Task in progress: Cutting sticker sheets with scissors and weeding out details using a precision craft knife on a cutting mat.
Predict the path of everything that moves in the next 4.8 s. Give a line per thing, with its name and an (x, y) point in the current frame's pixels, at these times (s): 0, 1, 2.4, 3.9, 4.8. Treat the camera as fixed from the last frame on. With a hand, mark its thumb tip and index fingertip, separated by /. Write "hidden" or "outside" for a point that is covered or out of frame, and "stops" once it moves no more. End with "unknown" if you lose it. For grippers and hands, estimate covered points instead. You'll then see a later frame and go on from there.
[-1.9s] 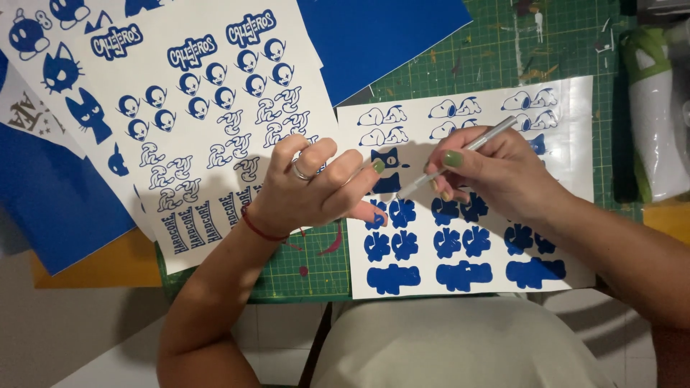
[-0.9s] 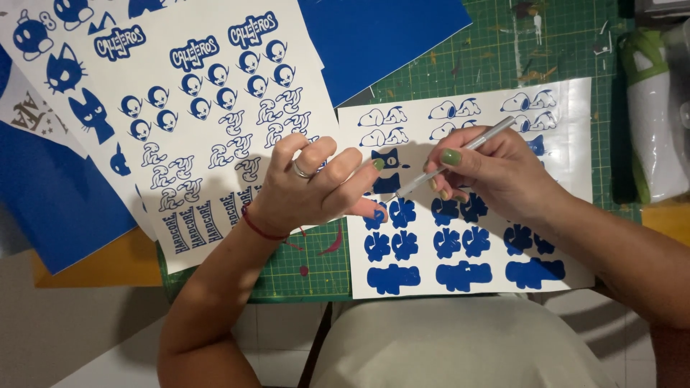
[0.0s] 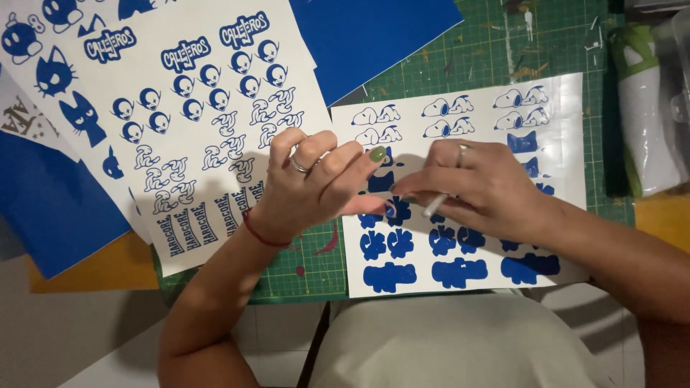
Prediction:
silver craft knife: (433, 206) (413, 211) (421, 190) (383, 144) (369, 137)
small blue vinyl scrap: (389, 210) (392, 215) (384, 193) hidden (339, 168)
left hand: (396, 207)/(367, 157) (403, 211)/(375, 145) (390, 195)/(368, 124) (337, 239)/(352, 191) (331, 191)/(347, 180)
right hand: (417, 195)/(400, 188) (404, 206)/(396, 199) (410, 189)/(401, 181) (378, 161)/(382, 164) (362, 157)/(373, 179)

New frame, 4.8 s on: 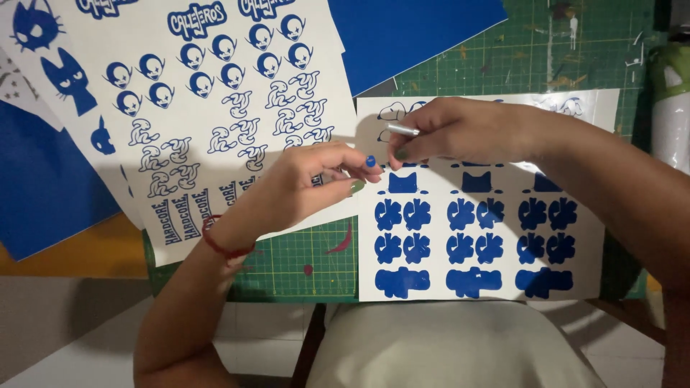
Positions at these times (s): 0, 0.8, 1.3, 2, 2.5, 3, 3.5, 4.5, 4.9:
silver craft knife: (403, 130) (428, 150) (399, 178) (388, 187) (398, 181) (397, 173) (419, 149) (399, 170) (408, 151)
small blue vinyl scrap: (370, 162) hidden hidden (359, 164) (360, 151) (362, 145) (364, 140) (364, 132) (352, 114)
small blue vinyl scrap: hidden (379, 191) (380, 194) (380, 192) (380, 190) (378, 180) (375, 170) (382, 176) hidden
left hand: (358, 186)/(377, 175) (379, 186)/(390, 212) (371, 185)/(380, 173) (383, 197)/(375, 143) (384, 180)/(370, 135) (374, 168)/(377, 144) (373, 162)/(371, 127) (379, 171)/(372, 122) (364, 155)/(363, 111)
right hand: (394, 152)/(402, 175) (407, 168)/(397, 181) (393, 176)/(379, 171) (383, 184)/(378, 175) (391, 182)/(391, 174) (390, 178)/(390, 171) (399, 166)/(396, 164) (397, 171)/(391, 161) (402, 155)/(399, 148)

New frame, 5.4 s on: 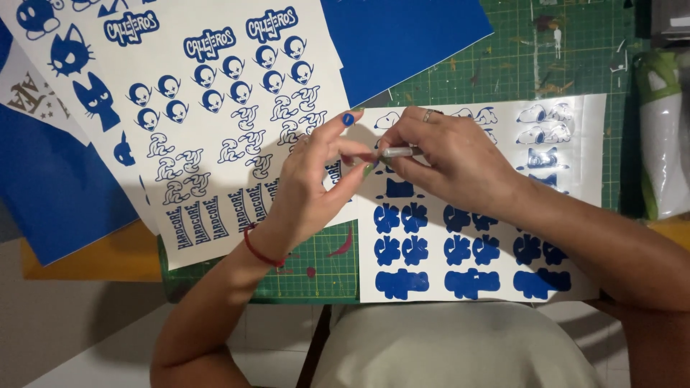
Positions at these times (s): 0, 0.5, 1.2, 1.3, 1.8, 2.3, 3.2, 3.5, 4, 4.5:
silver craft knife: (399, 152) (398, 155) (401, 161) (399, 162) (388, 168) (384, 187) (417, 134) (414, 138) (410, 142) (408, 151)
small blue vinyl scrap: (347, 119) (349, 116) (329, 99) (332, 100) (348, 110) (337, 99) (361, 166) (349, 146) (326, 108) (357, 138)
small blue vinyl scrap: hidden hidden (366, 160) (368, 161) hidden hidden (381, 162) hidden hidden hidden
left hand: (365, 164)/(360, 116) (363, 164)/(360, 113) (352, 160)/(339, 96) (355, 161)/(341, 96) (364, 162)/(354, 101) (363, 166)/(347, 96) (374, 171)/(370, 146) (379, 177)/(397, 187) (361, 157)/(344, 106) (366, 170)/(366, 147)
right hand: (394, 156)/(388, 152) (392, 160)/(386, 153) (397, 160)/(388, 151) (396, 157)/(387, 148) (391, 166)/(388, 156) (384, 167)/(390, 162) (392, 154)/(387, 165) (388, 155)/(381, 169) (386, 161)/(383, 169) (404, 155)/(395, 150)

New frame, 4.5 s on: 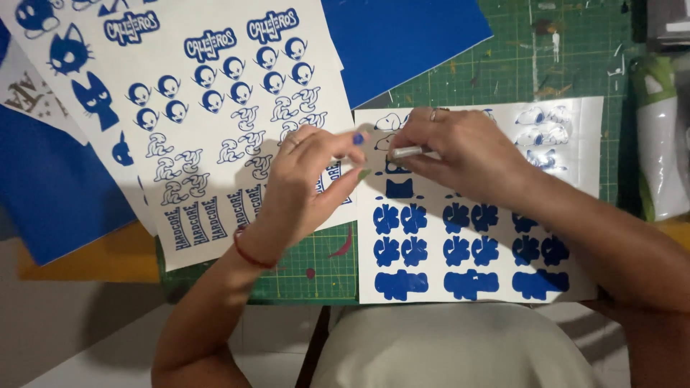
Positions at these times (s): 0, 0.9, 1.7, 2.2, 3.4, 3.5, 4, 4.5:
silver craft knife: (408, 152) (384, 186) (375, 184) (375, 172) (471, 174) (470, 174) (391, 176) (379, 180)
left hand: (365, 171)/(365, 148) (380, 234)/(382, 205) (375, 233)/(381, 210) (373, 235)/(380, 211) (370, 213)/(374, 186) (369, 210)/(372, 184) (379, 223)/(372, 198) (384, 229)/(375, 193)
right hand: (403, 156)/(394, 151) (418, 170)/(390, 154) (406, 170)/(389, 155) (408, 159)/(384, 147) (457, 167)/(400, 164) (454, 170)/(400, 167) (413, 162)/(403, 159) (412, 162)/(401, 153)

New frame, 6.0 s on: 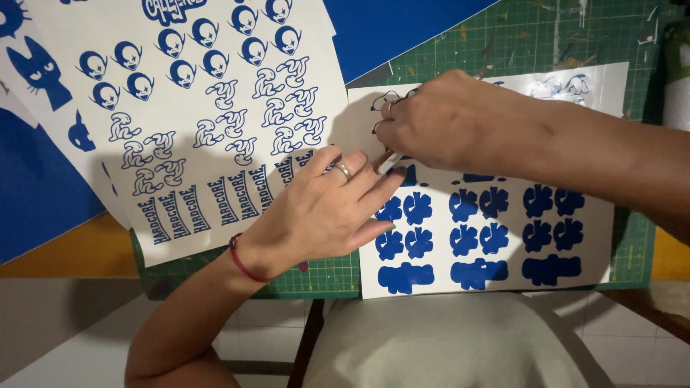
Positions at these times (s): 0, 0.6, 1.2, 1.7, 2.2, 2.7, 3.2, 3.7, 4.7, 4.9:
silver craft knife: (389, 163) (485, 102) (497, 134) (487, 136) (490, 134) (482, 140) stops
left hand: (397, 226)/(397, 168) (396, 220)/(398, 170) (392, 205)/(394, 174) (388, 202)/(386, 171) (389, 198)/(386, 169) (387, 188)/(382, 159) (388, 191)/(383, 159) (393, 192)/(386, 155) stops
right hand: (415, 146)/(403, 140) (467, 86)/(432, 110) (458, 117)/(447, 140) (447, 123)/(437, 141) (447, 121)/(438, 138) (443, 129)/(432, 142) stops

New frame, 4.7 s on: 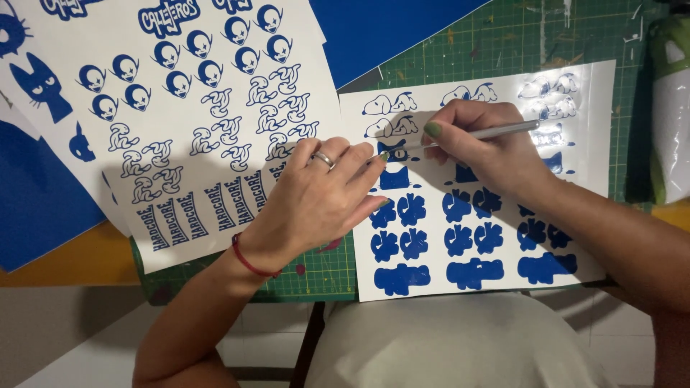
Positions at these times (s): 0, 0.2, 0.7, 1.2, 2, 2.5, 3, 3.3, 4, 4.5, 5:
silver craft knife: (470, 136) (470, 136) (468, 138) (467, 140) (468, 153) stops
left hand: (389, 197)/(379, 155) (388, 194)/(378, 157) (384, 187)/(378, 157) (388, 186)/(379, 155) (375, 175)/(375, 153) (374, 176)/(378, 158) (375, 178)/(383, 163) (376, 179)/(385, 163) (376, 180)/(384, 163) (379, 183)/(384, 166) (380, 184)/(383, 166)
right hand: (431, 126)/(423, 142) (431, 127)/(422, 141) (430, 129)/(422, 145) (428, 130)/(421, 142) (422, 142)/(419, 155) (420, 143)/(420, 155) (420, 140)/(419, 152) stops

